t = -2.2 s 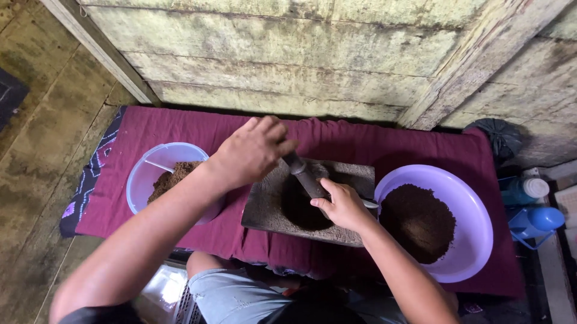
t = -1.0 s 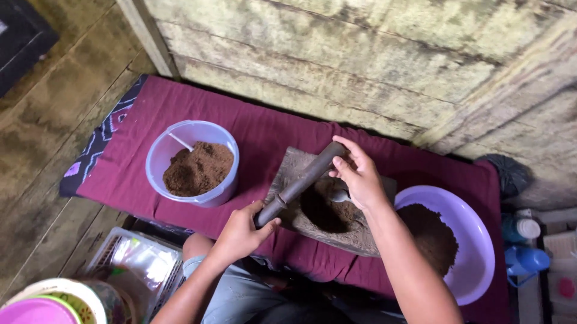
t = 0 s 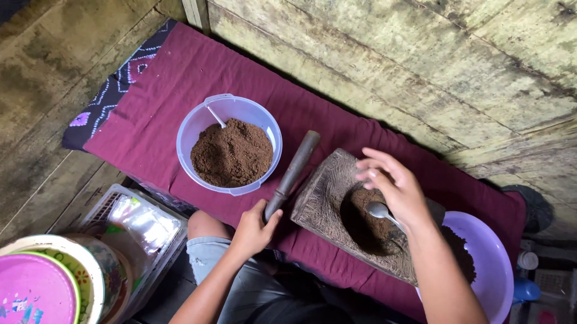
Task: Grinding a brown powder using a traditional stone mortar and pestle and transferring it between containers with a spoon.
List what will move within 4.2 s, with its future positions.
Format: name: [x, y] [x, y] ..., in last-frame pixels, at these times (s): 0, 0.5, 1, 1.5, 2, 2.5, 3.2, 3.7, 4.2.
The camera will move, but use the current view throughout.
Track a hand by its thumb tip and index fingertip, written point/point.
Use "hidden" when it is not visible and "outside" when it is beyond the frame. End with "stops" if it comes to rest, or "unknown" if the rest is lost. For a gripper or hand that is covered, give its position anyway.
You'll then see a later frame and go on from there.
dark cylindrical pestle: [290, 178] [295, 173] [300, 178] [328, 167] hidden hidden hidden hidden hidden
metal spoon: [392, 219] [391, 219] [388, 215] [388, 204] [372, 187] [354, 201] [370, 224] [381, 201] [378, 215]
left hand: [279, 212]/[270, 216] [287, 199]/[275, 199] [283, 221]/[276, 200] [321, 189]/[320, 189] [366, 153]/[345, 158] [367, 149]/[346, 152] [382, 174]/[357, 163] [379, 177]/[357, 165] [378, 178]/[355, 165]
right hand: [370, 173]/[364, 150] [400, 211]/[392, 201] [394, 219]/[393, 210] [412, 219]/[406, 214] [387, 200]/[386, 192] [376, 211]/[368, 203] [376, 242]/[374, 238] [388, 222]/[380, 216] [389, 229]/[386, 228]

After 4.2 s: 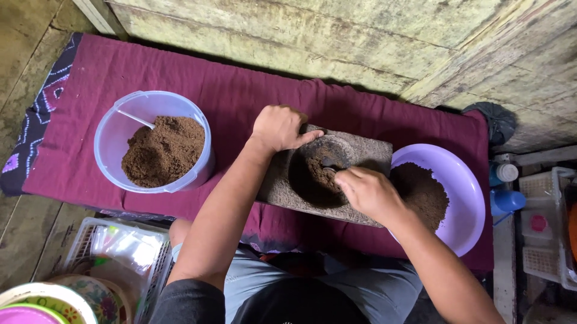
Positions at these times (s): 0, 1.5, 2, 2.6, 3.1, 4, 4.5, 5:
metal spoon: [334, 172] [334, 165] [333, 193] [352, 149] [348, 173] [324, 174] [325, 167] [330, 153]
right hand: [341, 182]/[339, 182] [335, 173]/[333, 184] [335, 182]/[339, 195] [351, 154]/[344, 146] [348, 187]/[348, 190] [324, 180]/[321, 189] [321, 169]/[319, 166] [332, 165]/[333, 167]

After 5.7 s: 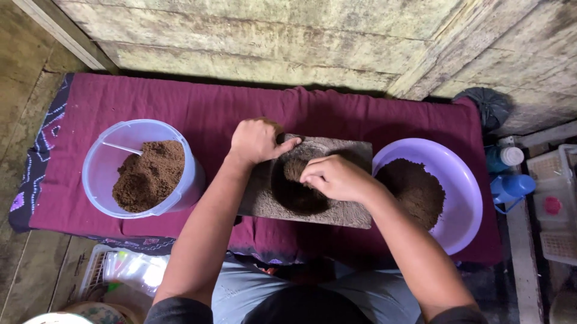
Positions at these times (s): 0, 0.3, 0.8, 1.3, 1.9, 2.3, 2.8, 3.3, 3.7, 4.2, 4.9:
metal spoon: [307, 182] [321, 161] [317, 188] [318, 166] [313, 176] [313, 168] [316, 182] [301, 191] [295, 185] [322, 169] [314, 165]
left hand: [296, 142]/[273, 141] [290, 132]/[272, 143] [289, 130]/[274, 140] stops
right hand: [308, 177]/[304, 183] [307, 160]/[303, 162] [321, 185]/[313, 187] [320, 164]/[316, 165] [322, 177]/[315, 177] [317, 169]/[310, 169] [317, 191]/[323, 196] [305, 195]/[297, 194] [298, 185]/[290, 194] [328, 172]/[323, 178] [318, 168]/[310, 169]

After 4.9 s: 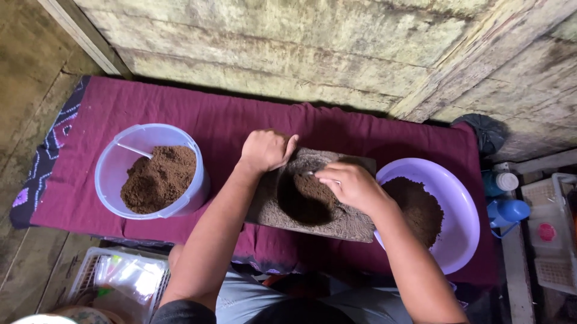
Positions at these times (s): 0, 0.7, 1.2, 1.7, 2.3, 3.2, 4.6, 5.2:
metal spoon: [320, 176] [333, 174] [321, 192] [321, 200] [333, 185] hidden [344, 189] [350, 185]
left hand: [296, 139]/[280, 150] [299, 167]/[279, 155] [304, 160]/[280, 157] [303, 159]/[282, 155] [297, 150]/[281, 155] [298, 149]/[280, 157] [298, 150]/[282, 154] [291, 147]/[287, 148]
right hand: [324, 179]/[316, 180] [347, 176]/[342, 174] [334, 208]/[326, 203] [326, 198]/[317, 202] [342, 184]/[332, 184] [311, 197]/[302, 199] [351, 193]/[341, 186] [362, 185]/[354, 182]

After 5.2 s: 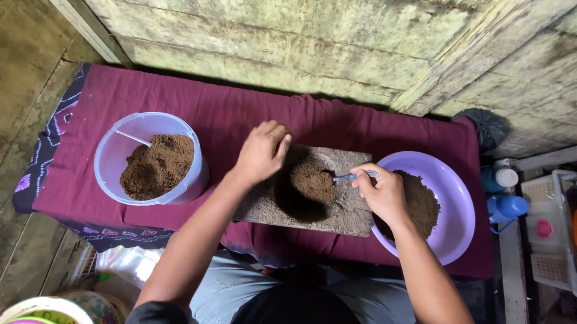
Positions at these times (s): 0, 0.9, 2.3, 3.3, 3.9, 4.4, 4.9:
metal spoon: [347, 177] [349, 173] [444, 216] [420, 207] [420, 194] [416, 208] [440, 229]
left hand: [289, 138]/[285, 140] [282, 164]/[315, 153] [393, 201]/[405, 191] [391, 205]/[403, 191] stops
right hand: [359, 177]/[350, 174] [370, 162]/[358, 165] [458, 228]/[451, 221] [434, 213]/[424, 207] [423, 201]/[418, 193] [428, 209]/[417, 208] [450, 231]/[443, 229]

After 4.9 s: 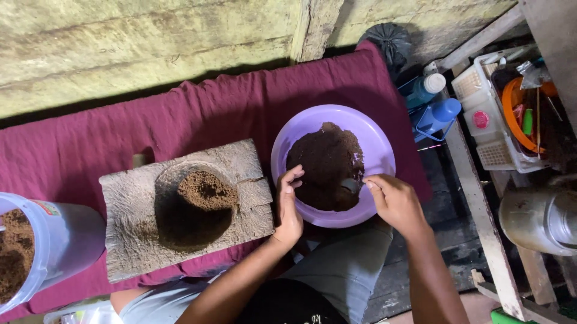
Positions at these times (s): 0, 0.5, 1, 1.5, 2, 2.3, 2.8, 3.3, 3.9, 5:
metal spoon: [361, 184] [336, 151] [365, 157] [227, 180] [190, 237] [199, 198] [218, 189] [219, 180] [209, 185] [371, 168]
left hand: [286, 187]/[300, 167] [290, 185]/[302, 166] [281, 173]/[293, 146] [125, 206]/[132, 176] [105, 217]/[113, 186] [104, 220]/[113, 189] [102, 219]/[112, 187] [107, 215]/[118, 186] [162, 194]/[185, 163] [300, 177]/[308, 154]
right hand: [369, 182]/[363, 182] [347, 159]/[340, 154] [403, 151]/[390, 151] [248, 178]/[234, 176] [195, 238]/[191, 247] [214, 198]/[202, 202] [223, 185]/[217, 186] [233, 168]/[223, 169] [223, 165]/[213, 171] [392, 175]/[386, 176]

